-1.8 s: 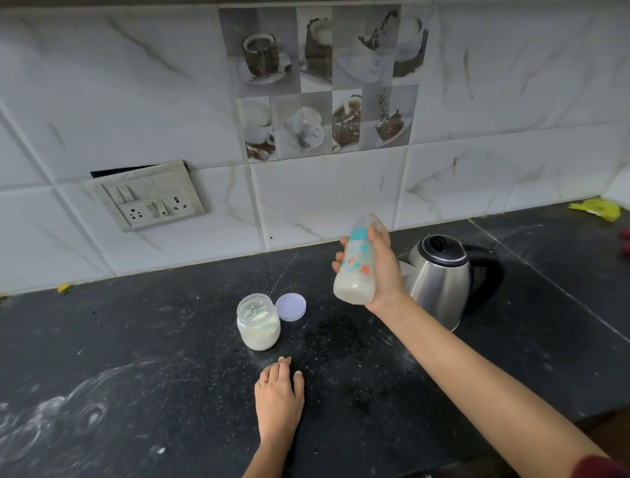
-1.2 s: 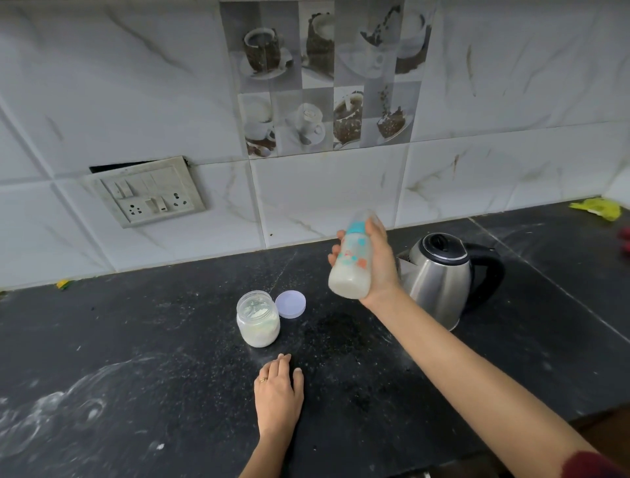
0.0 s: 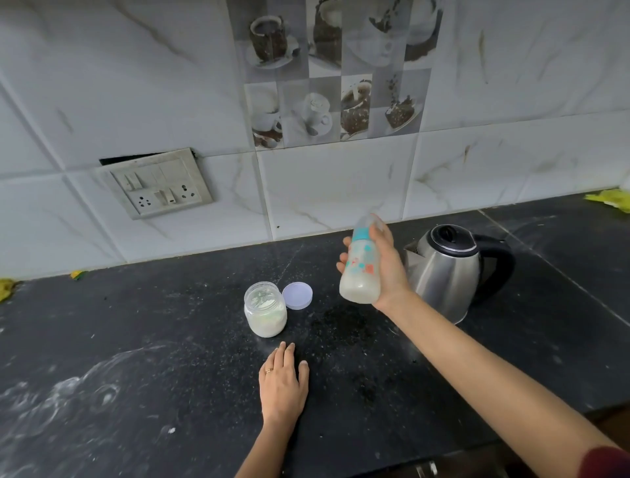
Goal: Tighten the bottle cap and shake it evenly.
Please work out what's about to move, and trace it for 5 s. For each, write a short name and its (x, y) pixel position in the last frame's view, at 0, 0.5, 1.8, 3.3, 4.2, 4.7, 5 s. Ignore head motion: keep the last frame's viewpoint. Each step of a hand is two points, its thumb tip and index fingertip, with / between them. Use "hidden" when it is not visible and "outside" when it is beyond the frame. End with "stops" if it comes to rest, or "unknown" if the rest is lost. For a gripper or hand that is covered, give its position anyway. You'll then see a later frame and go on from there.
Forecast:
baby bottle with teal collar: (362, 262) (366, 256) (380, 241) (373, 254) (370, 245) (375, 235) (371, 232)
right hand: (371, 229)/(370, 225) (378, 222)/(372, 224) (390, 209)/(387, 210) (386, 217)/(383, 213) (382, 210)/(379, 207) (386, 195)/(381, 197) (383, 195)/(377, 196)

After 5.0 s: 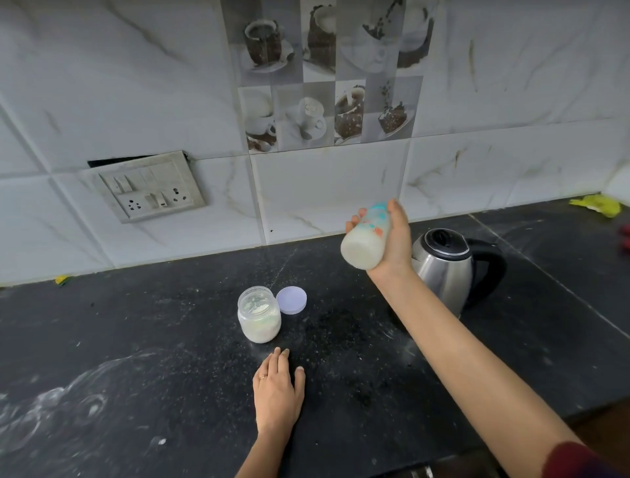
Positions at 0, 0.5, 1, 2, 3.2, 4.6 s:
baby bottle with teal collar: (367, 237) (368, 235) (363, 238) (365, 245) (381, 242) (369, 248)
right hand: (379, 199)/(372, 200) (377, 198)/(369, 203) (372, 198)/(367, 202) (374, 204)/(364, 210) (392, 203)/(383, 211) (377, 206)/(371, 210)

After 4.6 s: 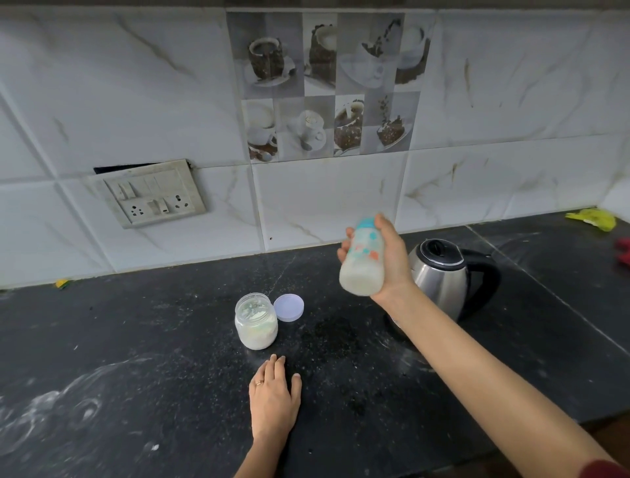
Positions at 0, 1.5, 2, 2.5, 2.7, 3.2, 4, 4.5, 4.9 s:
baby bottle with teal collar: (364, 256) (356, 272) (366, 254) (368, 250) (356, 265) (357, 265) (368, 248) (367, 256) (379, 243)
right hand: (372, 216)/(367, 219) (365, 234)/(360, 232) (377, 215)/(370, 220) (377, 213)/(369, 220) (363, 227)/(359, 223) (365, 226)/(360, 223) (380, 213)/(374, 217) (378, 219)/(373, 220) (394, 208)/(384, 214)

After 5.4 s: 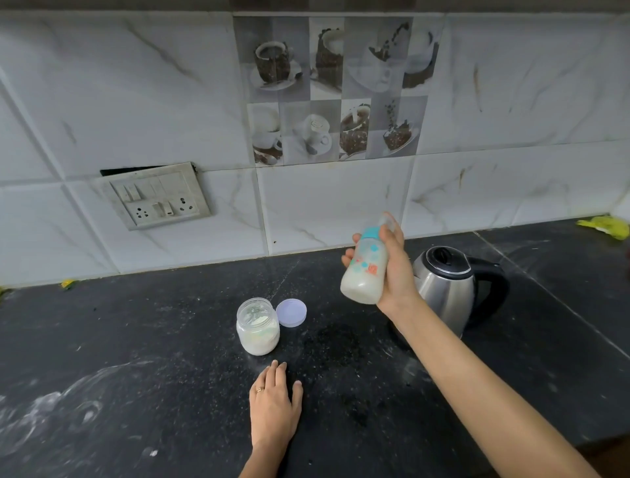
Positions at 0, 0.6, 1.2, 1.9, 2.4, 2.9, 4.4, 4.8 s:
baby bottle with teal collar: (367, 263) (373, 265) (366, 261) (367, 262) (362, 279) (365, 263) (369, 250) (361, 260)
right hand: (373, 228)/(376, 216) (381, 227)/(376, 226) (376, 226)/(375, 217) (380, 227)/(379, 223) (368, 239)/(369, 229) (376, 227)/(355, 235) (385, 220)/(381, 227) (371, 223)/(366, 226)

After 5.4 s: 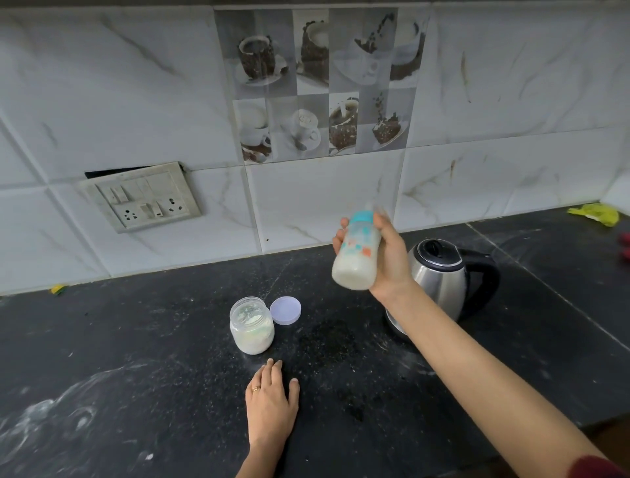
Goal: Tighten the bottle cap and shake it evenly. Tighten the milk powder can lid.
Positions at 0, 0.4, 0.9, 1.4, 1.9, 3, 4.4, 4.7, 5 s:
baby bottle with teal collar: (358, 248) (363, 243) (354, 266) (354, 270) (337, 293) (318, 317) stops
round lavender jar lid: (285, 310) (285, 310) (285, 310) (285, 310) (285, 310) (285, 310) (247, 291) (246, 309) (246, 310)
left hand: (293, 384)/(279, 374) (293, 383)/(280, 375) (293, 382)/(279, 374) (293, 384)/(278, 369) (287, 379)/(272, 363) (273, 362)/(247, 350) (263, 335)/(237, 309) stops
right hand: (366, 215)/(363, 210) (376, 212)/(371, 213) (361, 239)/(358, 220) (356, 245)/(347, 230) (337, 290)/(331, 262) (339, 295)/(324, 264) (244, 305)/(257, 279) (248, 332)/(243, 290) (237, 336)/(252, 297)

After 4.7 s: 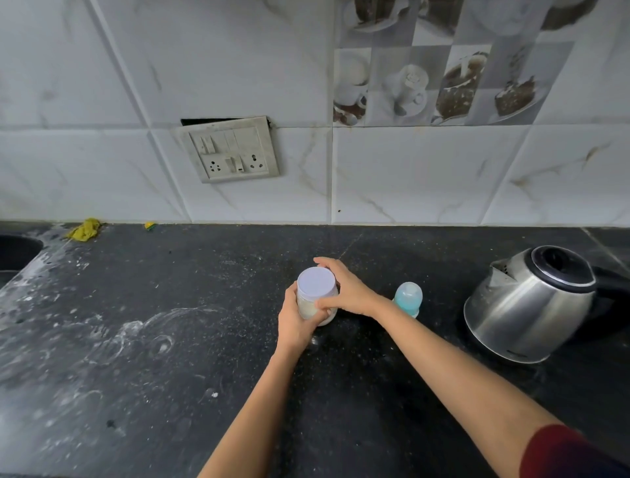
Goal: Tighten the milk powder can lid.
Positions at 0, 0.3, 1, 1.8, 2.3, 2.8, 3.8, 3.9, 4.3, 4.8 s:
right hand: (315, 306)/(315, 262) (303, 306)/(322, 270) (298, 294)/(326, 269) (321, 301)/(297, 279) (326, 301)/(298, 282) (305, 299)/(308, 264) (315, 293)/(336, 279) (330, 304)/(303, 269) (318, 304)/(296, 273) (304, 295)/(312, 265)

